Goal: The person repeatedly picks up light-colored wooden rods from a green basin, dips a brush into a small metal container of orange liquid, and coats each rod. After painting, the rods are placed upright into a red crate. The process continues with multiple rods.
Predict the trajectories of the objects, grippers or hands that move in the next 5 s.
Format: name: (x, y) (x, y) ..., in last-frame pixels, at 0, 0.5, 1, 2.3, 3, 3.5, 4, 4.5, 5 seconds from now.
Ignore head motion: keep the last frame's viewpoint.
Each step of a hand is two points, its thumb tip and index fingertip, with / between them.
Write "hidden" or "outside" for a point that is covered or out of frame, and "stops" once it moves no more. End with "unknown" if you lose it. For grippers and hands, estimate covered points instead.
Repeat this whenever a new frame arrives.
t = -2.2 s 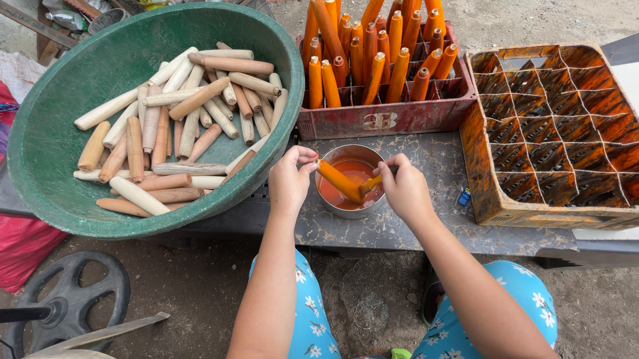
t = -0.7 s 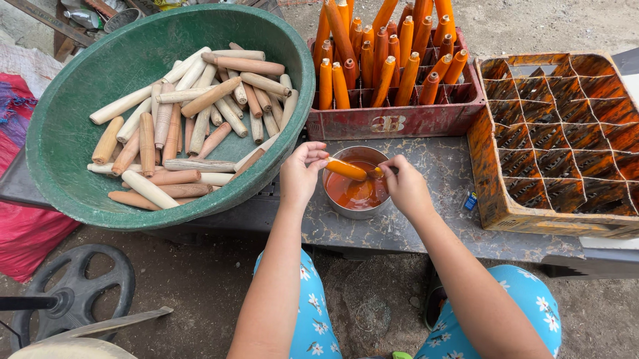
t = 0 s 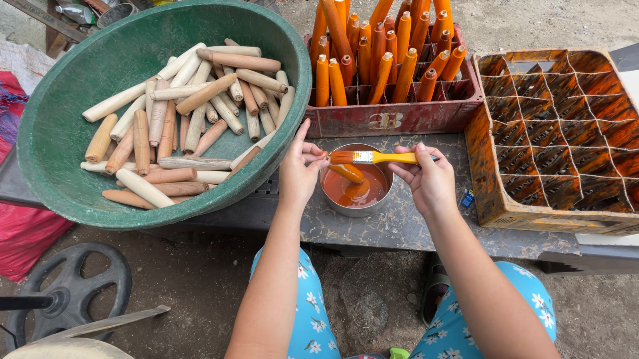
yellow-handled paintbrush: (381, 158) (384, 160) (383, 170) (387, 164) (392, 171) (393, 168) (388, 167) (392, 159) (391, 170)
left hand: (328, 161)/(307, 122) (327, 160)/(304, 120) (325, 161)/(301, 122) (317, 158)/(300, 116) (316, 158)/(304, 131) (319, 160)/(308, 129) (322, 161)/(312, 128) (323, 158)/(307, 123) (317, 159)/(296, 122)
right hand: (423, 145)/(414, 149) (421, 147)/(416, 150) (395, 161)/(398, 163) (417, 148)/(413, 153) (412, 152)/(412, 158) (414, 152)/(413, 157) (395, 159)/(399, 159) (422, 146)/(420, 150) (414, 152)/(414, 156)

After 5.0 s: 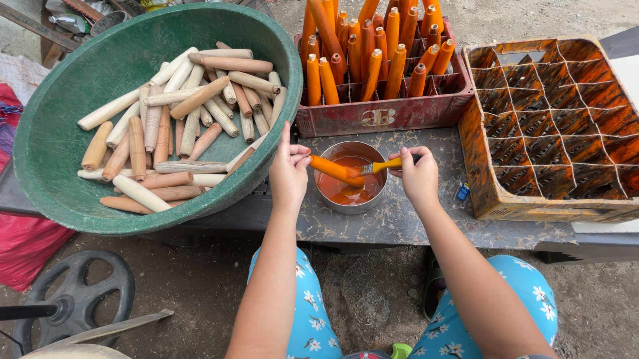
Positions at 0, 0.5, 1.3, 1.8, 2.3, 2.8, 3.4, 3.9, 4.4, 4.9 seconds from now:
yellow-handled paintbrush: (382, 166) (373, 168) (374, 164) (378, 153) (378, 166) (388, 170) (392, 170) hidden hidden hidden
wooden rod, painted bright orange: (335, 171) (337, 169) (337, 162) (336, 159) (327, 160) (346, 158) (322, 165) (422, 78) (463, 65) (447, 82)
left hand: (307, 158)/(285, 122) (315, 157)/(292, 124) (310, 154)/(307, 139) (308, 151)/(301, 134) (304, 154)/(296, 136) (335, 135)/(336, 115) (307, 140)/(305, 129) (413, 34)/(414, 22) (471, 38)/(472, 32) (452, 50)/(458, 36)
right hand: (404, 147)/(404, 151) (382, 158)/(385, 159) (383, 154)/(386, 155) (406, 140)/(405, 143) (383, 158)/(388, 158) (387, 162)/(394, 162) (389, 162)/(395, 164) (383, 165)/(390, 166) stops

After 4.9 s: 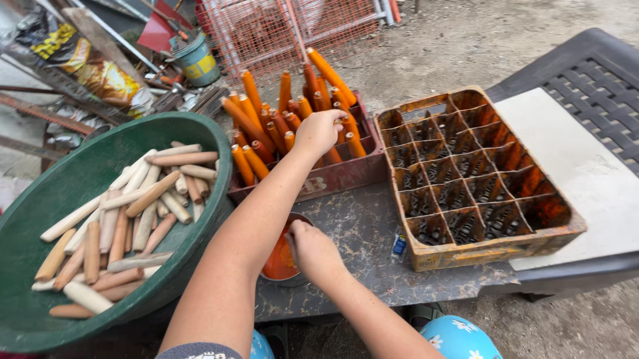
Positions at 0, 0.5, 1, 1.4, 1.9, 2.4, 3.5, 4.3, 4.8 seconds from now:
yellow-handled paintbrush: hidden (294, 249) (287, 244) (288, 236) (292, 241) (300, 240) (294, 251) (312, 218) (310, 229)
reddish-brown wooden rod: (192, 187) (192, 187) (192, 187) (197, 191) (167, 182) (291, 208) (247, 242) (266, 240) (263, 242)
left hand: (342, 128)/(345, 116) (156, 195)/(157, 188) (201, 215)/(197, 209) (210, 203)/(202, 206) (158, 203)/(170, 204) (285, 255)/(289, 238) (251, 232)/(249, 218) stops
right hand: (289, 238)/(297, 235) (288, 245)/(298, 242) (287, 245)/(293, 241) (290, 242)/(295, 236) (291, 240)/(297, 235) (302, 231)/(309, 224) (292, 244)/(296, 228) (342, 201)/(336, 209) (332, 210)/(330, 216)

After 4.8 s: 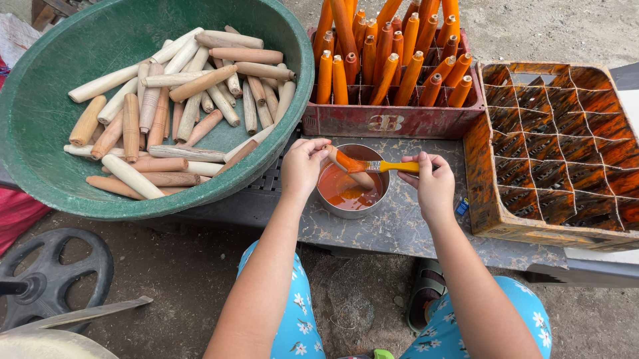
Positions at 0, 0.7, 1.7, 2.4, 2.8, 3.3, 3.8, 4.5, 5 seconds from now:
yellow-handled paintbrush: (389, 167) (380, 167) (384, 165) (377, 174) (386, 163) (382, 158) (371, 170) (381, 157) (384, 168)
reddish-brown wooden rod: (350, 168) (348, 165) (334, 163) (342, 165) (340, 163) (338, 163) (333, 167) (345, 171) (347, 169)
left hand: (327, 152)/(329, 142) (325, 151)/(323, 143) (309, 155)/(307, 150) (314, 155)/(314, 145) (317, 154)/(317, 143) (314, 152)/(315, 142) (313, 150)/(314, 144) (322, 154)/(323, 149) (323, 154)/(325, 148)
right hand: (425, 152)/(416, 159) (394, 162)/(392, 164) (393, 157)/(393, 160) (382, 166)/(386, 169) (401, 155)/(399, 158) (401, 149)/(396, 153) (380, 162)/(381, 164) (425, 147)/(414, 153) (393, 164)/(396, 166)

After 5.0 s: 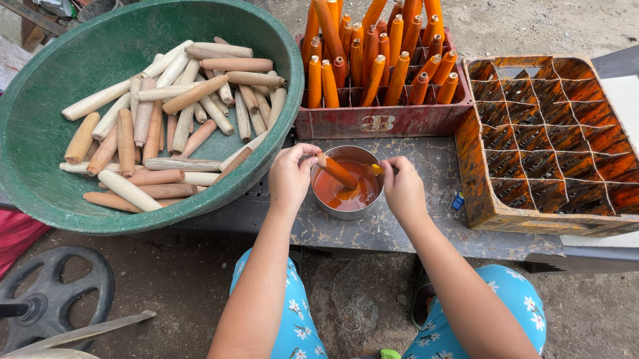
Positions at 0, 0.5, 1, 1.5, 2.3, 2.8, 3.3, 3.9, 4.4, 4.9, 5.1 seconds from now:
yellow-handled paintbrush: (375, 170) (374, 162) (379, 162) (379, 166) (374, 161) (374, 165) (373, 171) (382, 164) (368, 173) (376, 155) (368, 158)
right hand: (385, 165)/(388, 167) (399, 154)/(393, 157) (418, 147)/(408, 154) (414, 148)/(407, 154) (419, 151)/(407, 158) (410, 154)/(403, 159) (379, 167)/(384, 168) (400, 154)/(397, 156) (376, 165)/(376, 167) (421, 147)/(409, 153) (411, 149)/(400, 155)

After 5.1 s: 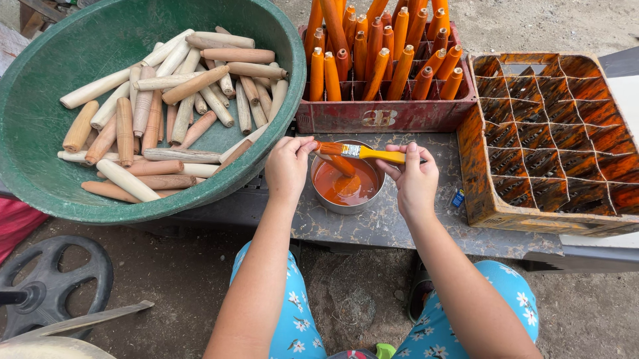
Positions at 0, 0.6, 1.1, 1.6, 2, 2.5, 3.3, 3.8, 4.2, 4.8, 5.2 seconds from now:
yellow-handled paintbrush: (370, 153) (376, 153) (374, 153) (377, 153) (385, 164) (381, 158) (379, 169) (381, 155) (394, 159) (387, 162) (388, 150)
reddish-brown wooden rod: (336, 161) (344, 158) (344, 155) (345, 157) (342, 157) (336, 160) (340, 160) (348, 159) stops
left hand: (314, 143)/(313, 139) (322, 145)/(318, 144) (323, 143)/(316, 147) (319, 145)/(319, 139) (316, 147)/(315, 141) (305, 148)/(313, 133) (312, 152)/(293, 107) (321, 152)/(304, 105) (329, 148)/(307, 111) (323, 151)/(290, 103) (329, 151)/(292, 103)
right hand: (414, 144)/(403, 150) (417, 144)/(407, 149) (411, 146)/(403, 150) (411, 144)/(404, 149) (397, 153)/(397, 159) (404, 148)/(397, 153) (387, 159)/(391, 162) (421, 143)/(412, 149) (417, 146)/(413, 152) (398, 154)/(398, 159) (429, 145)/(420, 149)

